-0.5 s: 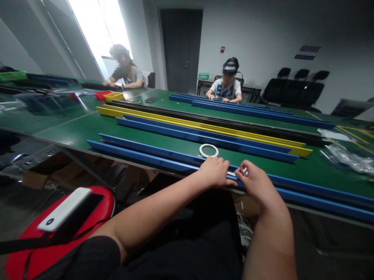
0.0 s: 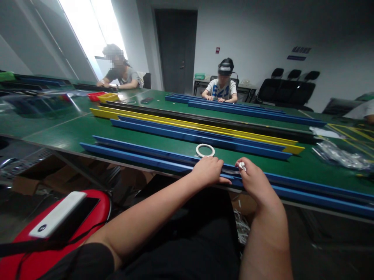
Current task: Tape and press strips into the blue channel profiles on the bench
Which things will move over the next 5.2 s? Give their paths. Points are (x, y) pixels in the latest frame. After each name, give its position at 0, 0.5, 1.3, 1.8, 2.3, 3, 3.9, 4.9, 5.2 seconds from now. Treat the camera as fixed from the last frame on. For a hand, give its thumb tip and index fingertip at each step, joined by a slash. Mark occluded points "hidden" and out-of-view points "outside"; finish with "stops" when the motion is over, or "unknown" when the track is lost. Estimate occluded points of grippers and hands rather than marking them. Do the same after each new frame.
long blue channel profile: (220, 174) (204, 171) (197, 168) (193, 168) (174, 164) (171, 162) (155, 160) (145, 158) (144, 158)
white tape backing strip: (241, 166) (237, 172) (235, 168) (237, 169) (236, 168) (240, 168) (246, 167) (248, 171) (250, 171)
left hand: (232, 184)/(220, 167) (201, 176)/(198, 159) (211, 177)/(206, 162) (220, 179)/(211, 163) (196, 177)/(194, 157) (213, 180)/(211, 161) (213, 180)/(202, 164) (207, 177)/(207, 160) (228, 181)/(221, 163)
right hand: (239, 166)/(236, 167) (233, 171)/(239, 176) (241, 174)/(235, 170) (238, 171)/(240, 173) (245, 171)/(236, 164) (240, 170)/(240, 171) (247, 172)/(243, 167) (255, 162)/(251, 165) (255, 160)/(251, 164)

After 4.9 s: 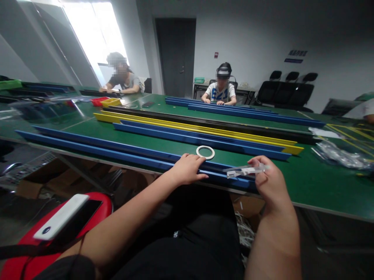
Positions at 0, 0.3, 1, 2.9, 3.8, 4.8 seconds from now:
long blue channel profile: (147, 159) (146, 159) (133, 154) (122, 153) stops
white tape backing strip: (247, 170) (249, 170) (239, 179) (317, 176) (294, 172) hidden
left hand: (208, 178)/(207, 161) (228, 181)/(221, 163) (216, 180)/(209, 163) (200, 174)/(197, 159) stops
right hand: (253, 161)/(250, 165) (253, 160)/(250, 163) (242, 178)/(244, 180) (301, 172)/(306, 169) (336, 170)/(280, 159) unknown

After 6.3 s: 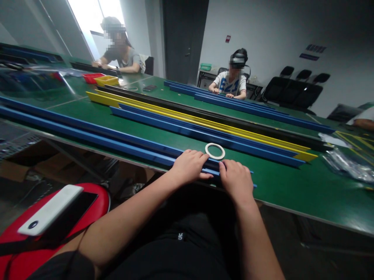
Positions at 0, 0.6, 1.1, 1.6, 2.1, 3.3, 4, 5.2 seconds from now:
long blue channel profile: (120, 142) (117, 145) (141, 149) (156, 154) (174, 159) (211, 170) (221, 171) (271, 187)
left hand: (211, 177)/(208, 159) (188, 172)/(186, 153) (219, 181)/(212, 163) (202, 175)/(198, 155) (223, 179)/(210, 164) (204, 176)/(207, 154) (200, 174)/(194, 155) (223, 183)/(219, 164)
right hand: (221, 164)/(223, 166) (224, 165)/(223, 165) (233, 168)/(231, 167) (264, 171)/(260, 172) (233, 164)/(233, 171) (239, 164)/(239, 171) (233, 162)/(232, 169) (235, 166)/(236, 171)

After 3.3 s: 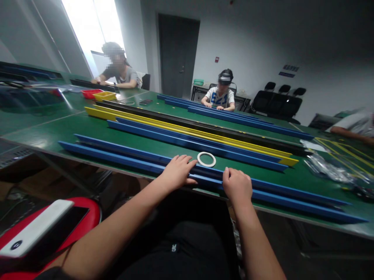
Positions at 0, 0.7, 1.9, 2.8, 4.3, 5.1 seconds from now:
long blue channel profile: (202, 177) (211, 177) (252, 189) (270, 195) (267, 191) (265, 191)
left hand: (196, 183)/(198, 162) (192, 181)/(186, 164) (213, 189)/(209, 171) (208, 186)/(206, 170) (183, 152)/(189, 154) (189, 156)/(192, 158)
right hand: (228, 170)/(228, 177) (221, 169)/(222, 175) (224, 172)/(226, 177) (224, 174)/(225, 173) (210, 161)/(211, 170) (209, 162)/(210, 166)

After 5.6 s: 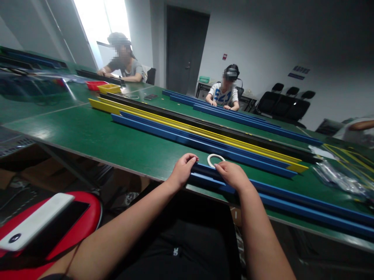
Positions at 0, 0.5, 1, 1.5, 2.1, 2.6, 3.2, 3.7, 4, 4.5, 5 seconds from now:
long blue channel profile: (280, 204) (276, 202) (277, 201) (279, 201) (280, 204) (281, 205) (279, 203) (271, 199) (271, 196) (273, 198) (275, 200)
white tape roll: (216, 162) (214, 161) (215, 160) (218, 163) (221, 163) (220, 163) (221, 163) (220, 160) (221, 160) (227, 166) (223, 168)
right hand: (215, 165)/(220, 176) (215, 165)/(217, 174) (214, 166)/(217, 175) (214, 166)/(219, 176) (215, 166)/(212, 167) (215, 165)/(216, 165) (216, 164)/(217, 164) (221, 163)/(221, 160) (223, 163)/(221, 161) (227, 175)/(227, 167) (218, 174)/(220, 167)

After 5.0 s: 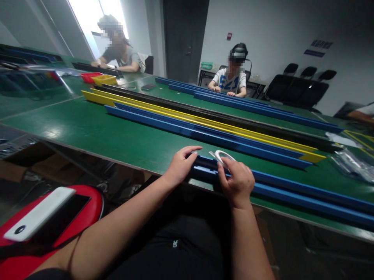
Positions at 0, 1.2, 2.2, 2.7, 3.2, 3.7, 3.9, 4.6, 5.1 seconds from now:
white tape roll: (224, 159) (220, 159) (211, 159) (211, 160) (213, 160) (232, 177) (238, 179) (234, 175) (233, 175)
left hand: (197, 153)/(202, 149) (201, 156)/(204, 152) (206, 160)/(207, 158) (203, 164)/(207, 158) (200, 158)/(199, 159) (197, 159)/(195, 160) (196, 160)/(194, 161) (189, 161)/(184, 161) (188, 160)/(185, 161)
right hand: (220, 167)/(221, 158) (218, 167)/(218, 158) (212, 167)/(209, 162) (214, 167)/(210, 160) (217, 168)/(214, 161) (227, 178)/(224, 177) (233, 177)/(231, 179) (228, 172)/(232, 176) (227, 171)/(232, 176)

